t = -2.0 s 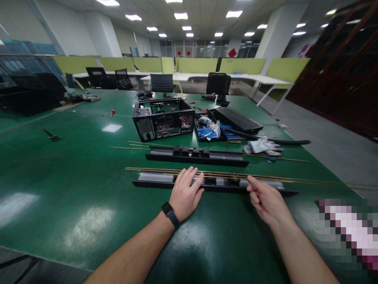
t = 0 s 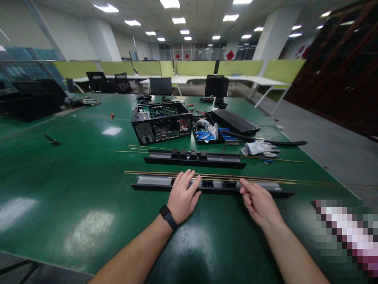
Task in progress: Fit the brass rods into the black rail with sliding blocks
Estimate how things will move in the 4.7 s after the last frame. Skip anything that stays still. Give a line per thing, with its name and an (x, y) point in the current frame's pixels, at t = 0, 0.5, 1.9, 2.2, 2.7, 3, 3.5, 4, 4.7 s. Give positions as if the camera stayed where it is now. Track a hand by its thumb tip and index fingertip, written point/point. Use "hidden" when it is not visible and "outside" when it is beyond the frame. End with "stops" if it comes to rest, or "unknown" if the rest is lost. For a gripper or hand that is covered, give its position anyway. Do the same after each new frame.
thin brass rod: (208, 178) (209, 178) (219, 178) (222, 178) stops
right hand: (241, 179)/(245, 187) (242, 178)/(246, 186) (245, 177)/(249, 185) (248, 177)/(253, 185) (248, 177)/(251, 185) (249, 176)/(253, 185) (247, 177)/(249, 184) (249, 177)/(253, 184) (246, 177)/(249, 184)

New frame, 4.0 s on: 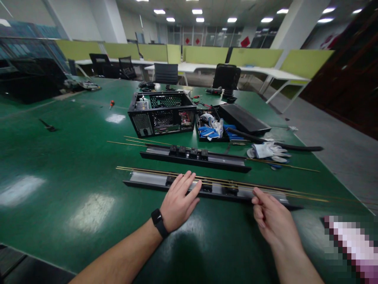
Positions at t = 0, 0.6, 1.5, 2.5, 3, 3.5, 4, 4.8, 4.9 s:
thin brass rod: (226, 185) (226, 186) (230, 188) (234, 188) (239, 189) (238, 188) (242, 189) (228, 186) (226, 186)
left hand: (196, 197)/(203, 183) (197, 200)/(204, 184) (197, 203)/(204, 187) (198, 203)/(205, 186) (199, 203)/(206, 186) (198, 203)/(206, 187) (200, 203)/(206, 185) (210, 210)/(214, 187) (209, 208)/(213, 187)
right hand: (255, 188)/(258, 196) (251, 189)/(254, 196) (257, 191)/(260, 197) (257, 191)/(260, 198) (264, 190)/(270, 198) (262, 190)/(265, 197) (267, 190)/(271, 198) (260, 190)/(261, 195) (256, 190)/(259, 197)

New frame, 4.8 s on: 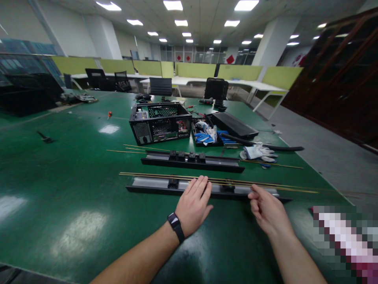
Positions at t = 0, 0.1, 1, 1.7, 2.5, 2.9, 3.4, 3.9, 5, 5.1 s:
thin brass rod: (226, 184) (224, 184) (216, 184) (207, 182) (209, 182) (209, 182) (205, 182) (200, 182) (202, 182) (206, 181)
left hand: (211, 206)/(213, 184) (210, 204)/(212, 184) (203, 201)/(205, 181) (200, 199)/(202, 179) stops
right hand: (252, 183)/(254, 189) (249, 184)/(253, 190) (244, 184)/(244, 189) (239, 184)/(239, 190) (243, 183)/(242, 189) (246, 183)/(244, 188) (241, 184)/(242, 189) (239, 184)/(239, 189) (240, 184)/(243, 188) (244, 183)/(247, 189)

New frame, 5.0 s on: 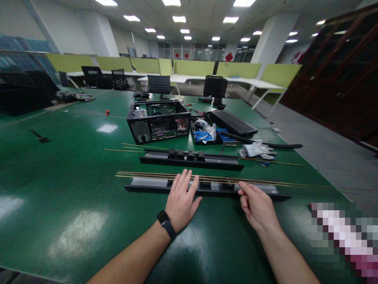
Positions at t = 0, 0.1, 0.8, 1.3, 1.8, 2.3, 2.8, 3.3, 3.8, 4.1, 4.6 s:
thin brass rod: (202, 180) (206, 180) (208, 180) (211, 180) (211, 181) (212, 181) (216, 182) (215, 181) (220, 182) stops
right hand: (240, 182)/(243, 186) (244, 181)/(247, 187) (248, 180)/(248, 186) (251, 180)/(251, 185) (249, 181)/(248, 186) (250, 181)/(249, 186) (252, 180)/(251, 186) (248, 180)/(246, 186) (254, 180)/(253, 186) stops

